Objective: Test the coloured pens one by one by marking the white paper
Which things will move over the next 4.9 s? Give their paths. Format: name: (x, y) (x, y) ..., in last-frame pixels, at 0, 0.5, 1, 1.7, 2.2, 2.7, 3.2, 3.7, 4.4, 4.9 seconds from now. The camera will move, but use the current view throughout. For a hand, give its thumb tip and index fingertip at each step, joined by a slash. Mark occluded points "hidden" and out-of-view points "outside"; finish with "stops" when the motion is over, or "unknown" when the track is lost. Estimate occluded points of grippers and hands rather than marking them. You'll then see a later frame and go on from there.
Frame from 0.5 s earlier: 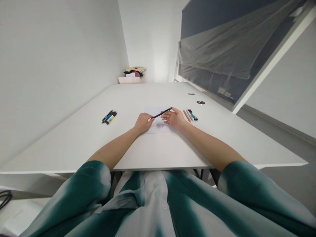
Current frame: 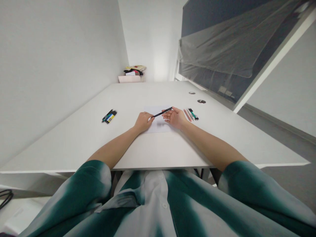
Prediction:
black pen: (162, 113) (161, 113) (157, 119) (162, 119) (184, 114) (185, 113) (186, 113) stops
left hand: (154, 118)/(154, 118) (151, 118)/(151, 117) (149, 118)/(150, 117) (150, 118)/(151, 108) (150, 119)/(150, 109) (149, 119)/(151, 113) (149, 119)/(151, 116) (149, 121)/(149, 119) (149, 121)/(149, 119) (134, 115)/(131, 111)
right hand: (171, 106)/(161, 112) (171, 105)/(164, 112) (162, 122)/(160, 120) (162, 122)/(160, 120) (183, 115)/(183, 113) (186, 116)/(185, 114) (186, 113)/(189, 111) (167, 119)/(167, 117) (167, 120)/(167, 117) (167, 116)/(167, 117)

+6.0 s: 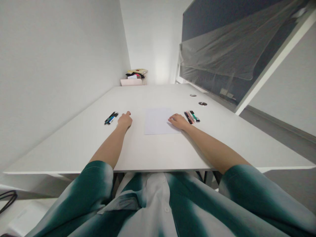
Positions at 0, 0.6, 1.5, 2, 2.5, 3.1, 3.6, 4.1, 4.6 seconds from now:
yellow pen with black grip: (133, 119) (155, 117) (159, 116) stops
left hand: (129, 118)/(130, 115) (150, 115)/(152, 112) (153, 116)/(150, 117) (151, 117)/(149, 116) stops
right hand: (169, 120)/(169, 120) (163, 119)/(162, 116) (166, 116)/(168, 117) stops

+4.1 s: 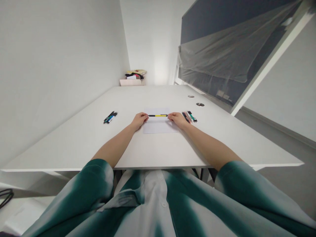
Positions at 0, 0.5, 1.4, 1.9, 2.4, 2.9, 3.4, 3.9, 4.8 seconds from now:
right hand: (166, 117)/(168, 117) (166, 116)/(168, 118) (166, 115)/(169, 119) (166, 114)/(170, 119) (166, 114)/(169, 119) (166, 114)/(169, 119) (166, 114)/(169, 119) (166, 116)/(167, 116) (163, 116)/(164, 123)

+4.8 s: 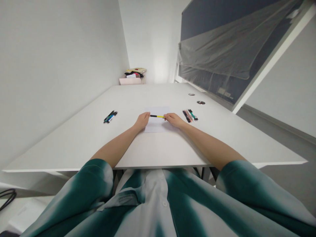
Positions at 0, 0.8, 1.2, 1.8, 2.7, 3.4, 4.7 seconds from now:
yellow pen with black grip: (159, 117) (161, 118) (161, 118) (161, 118) (161, 118) (168, 115) (164, 120)
left hand: (150, 112)/(148, 119) (151, 118)/(152, 116) (151, 115)/(151, 119) (152, 117)/(151, 120) (152, 116)/(154, 118) (147, 114)/(146, 115) (150, 119)/(152, 119)
right hand: (163, 115)/(164, 121) (162, 120)/(161, 120) (162, 121)/(161, 120) (163, 121)/(161, 120) (162, 121)/(161, 120) (170, 117)/(167, 115) (164, 122)/(163, 123)

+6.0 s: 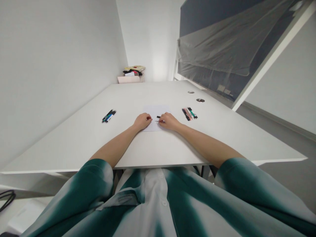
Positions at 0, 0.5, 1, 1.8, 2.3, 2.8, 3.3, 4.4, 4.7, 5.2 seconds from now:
left hand: (151, 120)/(151, 121) (150, 119)/(151, 118) (141, 118)/(142, 116) (141, 118)/(142, 116) (150, 118)/(151, 117) (157, 123)/(157, 123) (152, 120)/(152, 121) (154, 121)/(154, 122) (156, 121)/(156, 121) (150, 121)/(152, 121)
right hand: (160, 123)/(158, 124) (161, 119)/(161, 120) (170, 116)/(169, 117) (170, 117)/(169, 117) (165, 117)/(164, 117) (161, 121)/(160, 122) stops

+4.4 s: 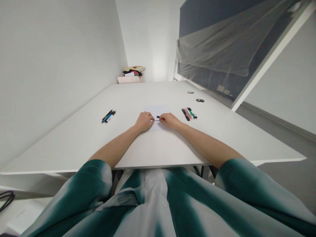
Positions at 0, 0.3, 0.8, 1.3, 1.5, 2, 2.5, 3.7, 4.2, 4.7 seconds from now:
yellow pen with black grip: (159, 117) (159, 117) (159, 117) (159, 117) (159, 117) (159, 117) (159, 117) (167, 115) (165, 116) (161, 118)
thin pen ink refill: (158, 120) (158, 121) (158, 120) (158, 120) (158, 120) (157, 119) (157, 119) (150, 116) (151, 116) hidden
left hand: (153, 121)/(154, 122) (156, 121)/(156, 121) (150, 121)/(151, 121) (153, 120)/(154, 120) (154, 121)/(155, 121) (154, 121)/(156, 120) (156, 120)/(157, 121) (148, 117)/(147, 118) (148, 117)/(148, 118) (153, 119)/(152, 120)
right hand: (161, 120)/(159, 121) (158, 122)/(157, 121) (161, 122)/(158, 121) (161, 121)/(159, 121) (160, 122)/(158, 121) (161, 121)/(158, 122) (159, 121)/(156, 122) (167, 116)/(165, 115) (167, 118)/(164, 117) (162, 120)/(158, 119)

